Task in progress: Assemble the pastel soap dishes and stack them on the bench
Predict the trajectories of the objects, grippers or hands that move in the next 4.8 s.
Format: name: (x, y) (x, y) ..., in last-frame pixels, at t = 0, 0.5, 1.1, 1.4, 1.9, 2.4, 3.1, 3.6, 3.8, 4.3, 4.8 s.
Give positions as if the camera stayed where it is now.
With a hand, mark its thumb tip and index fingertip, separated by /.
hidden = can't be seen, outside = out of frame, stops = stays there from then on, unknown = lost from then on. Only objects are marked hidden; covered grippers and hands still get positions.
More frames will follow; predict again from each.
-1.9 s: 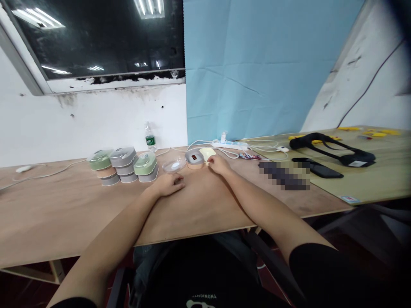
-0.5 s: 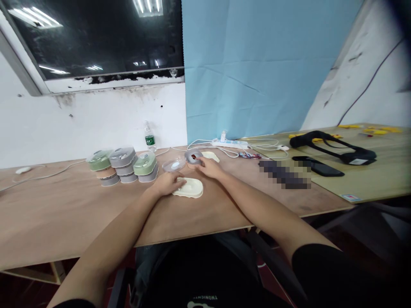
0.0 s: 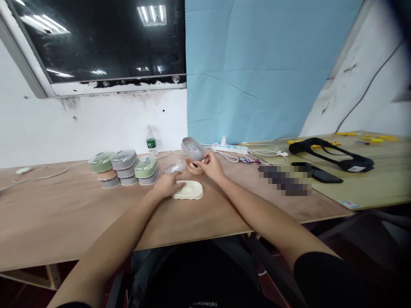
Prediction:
gray slotted soap dish insert: (193, 148) (185, 156) (186, 177) (187, 187) stops
clear soap dish lid: (175, 167) (175, 167) (175, 167) (175, 167) (175, 167) (175, 169) (183, 164) (185, 178) (185, 182) stops
left hand: (184, 183)/(180, 171) (175, 167)/(167, 152) (174, 173)/(168, 183) (176, 181)/(170, 191) (176, 181)/(169, 191) (172, 174)/(172, 168) (173, 167)/(168, 156) (174, 169)/(176, 175) (175, 173)/(174, 183) (179, 174)/(177, 182) (180, 175)/(177, 178)
right hand: (195, 163)/(203, 158) (198, 162)/(199, 163) (193, 165)/(202, 179) (190, 180)/(204, 188) (190, 181)/(201, 186) (189, 181)/(200, 186) (191, 165)/(194, 166) (192, 169)/(202, 182) (192, 175)/(203, 187) (194, 177)/(203, 187) (196, 176)/(202, 185)

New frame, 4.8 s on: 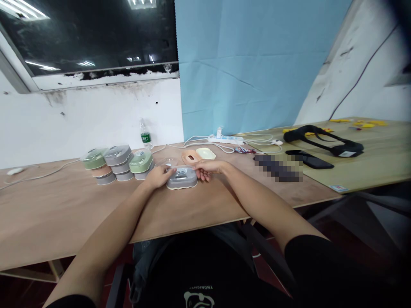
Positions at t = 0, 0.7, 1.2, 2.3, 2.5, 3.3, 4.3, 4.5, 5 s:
gray slotted soap dish insert: (182, 179) (182, 179) (182, 179) (184, 178) (181, 173) (139, 152) stops
clear soap dish lid: (182, 175) (181, 175) (181, 176) (184, 173) (182, 170) (139, 149) stops
cream soap dish base: (206, 153) (206, 153) (206, 153) (206, 153) (206, 153) (206, 153) (202, 136) (193, 139) (183, 181)
left hand: (176, 168)/(173, 172) (176, 169)/(174, 174) (176, 170)/(173, 175) (178, 190)/(177, 165) (176, 185)/(177, 161) (147, 155)/(136, 146) (174, 177)/(175, 173) (164, 169)/(170, 161) (170, 171)/(171, 165)
right hand: (191, 169)/(198, 177) (190, 172)/(198, 176) (189, 173)/(198, 176) (188, 166)/(196, 172) (189, 162)/(197, 169) (187, 166)/(196, 170) (206, 147)/(209, 145) (197, 145)/(198, 144) (188, 166)/(189, 163)

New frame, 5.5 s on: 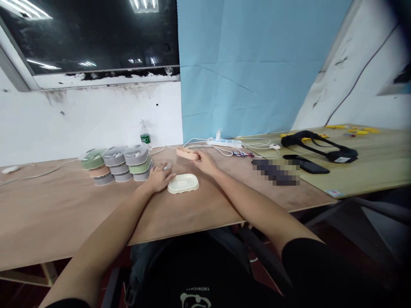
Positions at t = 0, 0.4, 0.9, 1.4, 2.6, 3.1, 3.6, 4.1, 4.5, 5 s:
peach slotted soap dish insert: (187, 154) (183, 160) (182, 169) (183, 180) (182, 180) (182, 180) (182, 180) (177, 178) (175, 174) (165, 168)
clear soap dish lid: (164, 166) (164, 166) (164, 166) (164, 166) (170, 164) (178, 160) (182, 175) (177, 174) (174, 169) (165, 163)
left hand: (174, 174)/(173, 169) (172, 172)/(172, 172) (164, 167)/(168, 167) (173, 174)/(172, 177) (160, 169)/(162, 166) (164, 159)/(165, 154) (172, 168)/(173, 175) (165, 164)/(165, 166) (172, 167)/(169, 162) (174, 176)/(176, 169)
right hand: (192, 161)/(192, 154) (194, 151)/(192, 151) (189, 162)/(194, 170) (188, 170)/(193, 176) (190, 165)/(191, 168) (189, 155)/(194, 164) (196, 172)/(201, 177) (188, 174)/(197, 179) (182, 179)/(186, 179) (182, 182)/(181, 178)

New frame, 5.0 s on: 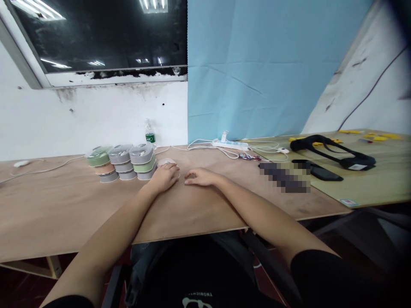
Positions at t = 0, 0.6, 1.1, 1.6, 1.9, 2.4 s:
left hand: (178, 177)/(180, 170) (184, 179)/(187, 175) (189, 189)/(191, 183) (185, 191)/(189, 184) (178, 192)/(184, 185) (181, 196)/(185, 186)
right hand: (185, 183)/(185, 179) (186, 181)/(186, 178) (188, 177)/(188, 175) (188, 164)/(189, 163) (190, 161)/(191, 161) (191, 160)/(192, 162)

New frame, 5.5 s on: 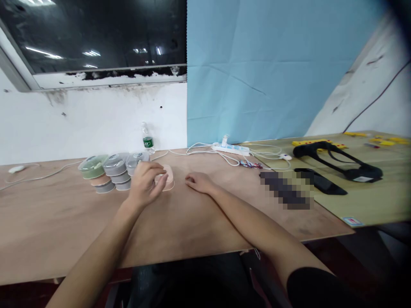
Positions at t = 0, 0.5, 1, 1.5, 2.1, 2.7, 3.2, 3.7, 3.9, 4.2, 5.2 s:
peach slotted soap dish insert: (166, 178) (166, 178) (166, 178) (166, 178) (178, 172) stops
clear soap dish lid: (166, 173) (166, 173) (166, 173) (166, 173) (178, 169) stops
right hand: (187, 183)/(186, 180) (188, 183)/(187, 180) (187, 183)/(187, 180) (180, 180)/(179, 170) (178, 183)/(177, 171) stops

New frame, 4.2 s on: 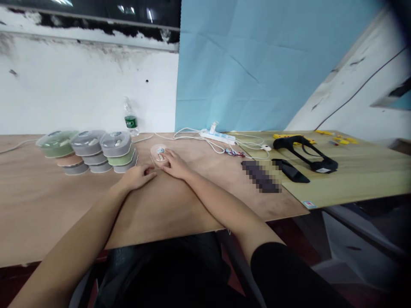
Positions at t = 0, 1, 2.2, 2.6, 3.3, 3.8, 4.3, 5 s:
peach slotted soap dish insert: (159, 156) (159, 156) (159, 156) (159, 156) (163, 163) stops
clear soap dish lid: (160, 152) (160, 152) (160, 152) (160, 154) (170, 149) (176, 152) (172, 149) (170, 148)
left hand: (156, 175)/(156, 170) (157, 176)/(157, 171) (158, 177)/(157, 171) (157, 177)/(158, 171) (157, 176)/(152, 158) (157, 176)/(155, 161) stops
right hand: (163, 169)/(160, 155) (163, 169)/(160, 155) (164, 169)/(160, 154) (164, 169)/(160, 155) (174, 150)/(178, 147) (179, 155)/(181, 152) (177, 157)/(177, 146) (176, 157)/(175, 151)

